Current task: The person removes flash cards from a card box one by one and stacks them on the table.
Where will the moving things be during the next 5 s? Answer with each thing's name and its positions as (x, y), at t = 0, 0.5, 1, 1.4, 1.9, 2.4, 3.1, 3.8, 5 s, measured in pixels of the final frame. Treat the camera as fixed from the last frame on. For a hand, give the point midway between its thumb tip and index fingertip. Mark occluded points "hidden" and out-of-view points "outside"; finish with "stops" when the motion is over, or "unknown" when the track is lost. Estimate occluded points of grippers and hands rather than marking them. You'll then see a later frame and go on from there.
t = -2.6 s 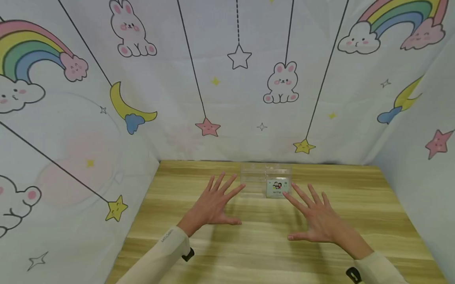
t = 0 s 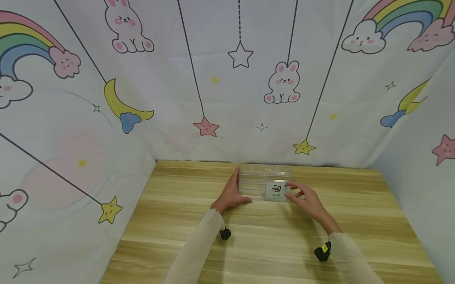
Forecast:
pale green "wife" flash card: (277, 191) (277, 191) (276, 191) (276, 192) (276, 192) (275, 193) (275, 191) (280, 195) (284, 221)
right hand: (281, 188) (283, 189) (282, 189) (282, 190) (282, 191) (280, 191) (274, 187) (279, 191) (278, 216)

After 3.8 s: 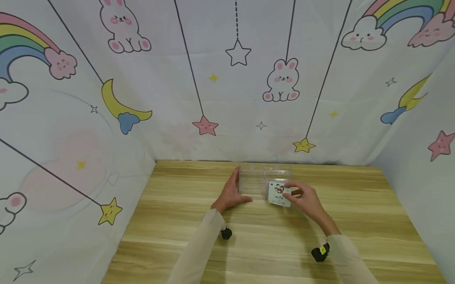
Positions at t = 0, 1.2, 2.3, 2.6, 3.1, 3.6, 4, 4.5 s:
pale green "wife" flash card: (279, 194) (284, 220) stops
right hand: (278, 190) (278, 215) (277, 198) (279, 189) (280, 188) (280, 188) (280, 190) (277, 192)

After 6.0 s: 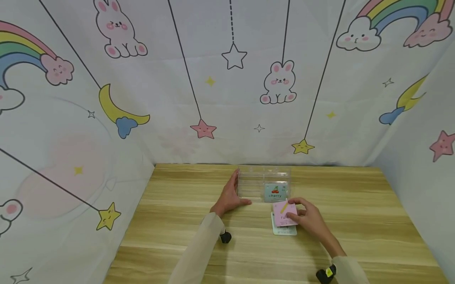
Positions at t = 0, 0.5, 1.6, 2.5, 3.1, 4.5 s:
pink "ruler" flash card: (285, 214) (284, 221) stops
right hand: (282, 207) (281, 213) (281, 216) (280, 216) (281, 213) (278, 191)

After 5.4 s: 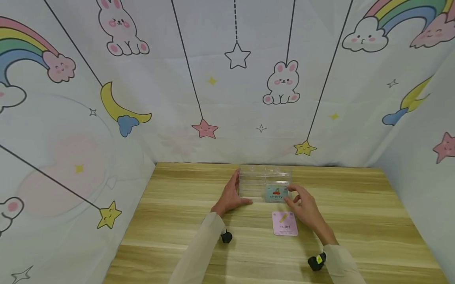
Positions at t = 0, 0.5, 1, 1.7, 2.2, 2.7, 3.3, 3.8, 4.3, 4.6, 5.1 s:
light blue "cherry" flash card: (277, 193) (276, 195) (277, 191) (282, 195) (284, 200) (285, 210) (285, 221) stops
right hand: (281, 192) (277, 196) (277, 192) (281, 193) (282, 196) (283, 203) (282, 212) (282, 215) stops

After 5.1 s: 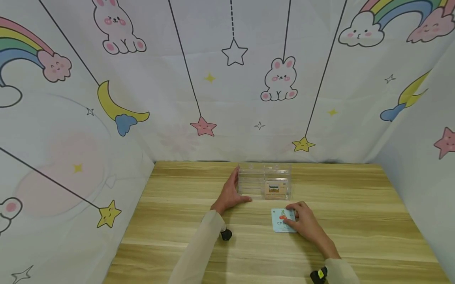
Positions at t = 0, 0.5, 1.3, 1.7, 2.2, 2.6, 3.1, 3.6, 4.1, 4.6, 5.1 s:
pale orange flash card: (275, 189) (275, 189) (275, 189) (275, 189) (274, 189) (274, 189) (274, 190) (274, 190) (275, 188) (280, 192) (286, 197)
right hand: (280, 213) (280, 213) (280, 194) (279, 190) (279, 188) (280, 189) (280, 190) (277, 191) (277, 188) (279, 187) (283, 191)

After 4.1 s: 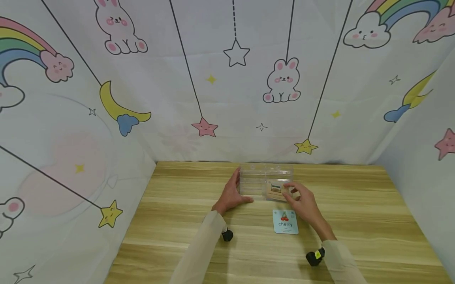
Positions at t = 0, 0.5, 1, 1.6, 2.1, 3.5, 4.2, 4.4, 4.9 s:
pale orange flash card: (277, 190) (282, 194) (288, 199) (286, 211) (286, 218) (285, 223) stops
right hand: (279, 189) (281, 189) (285, 193) (284, 204) (283, 210) (283, 215) stops

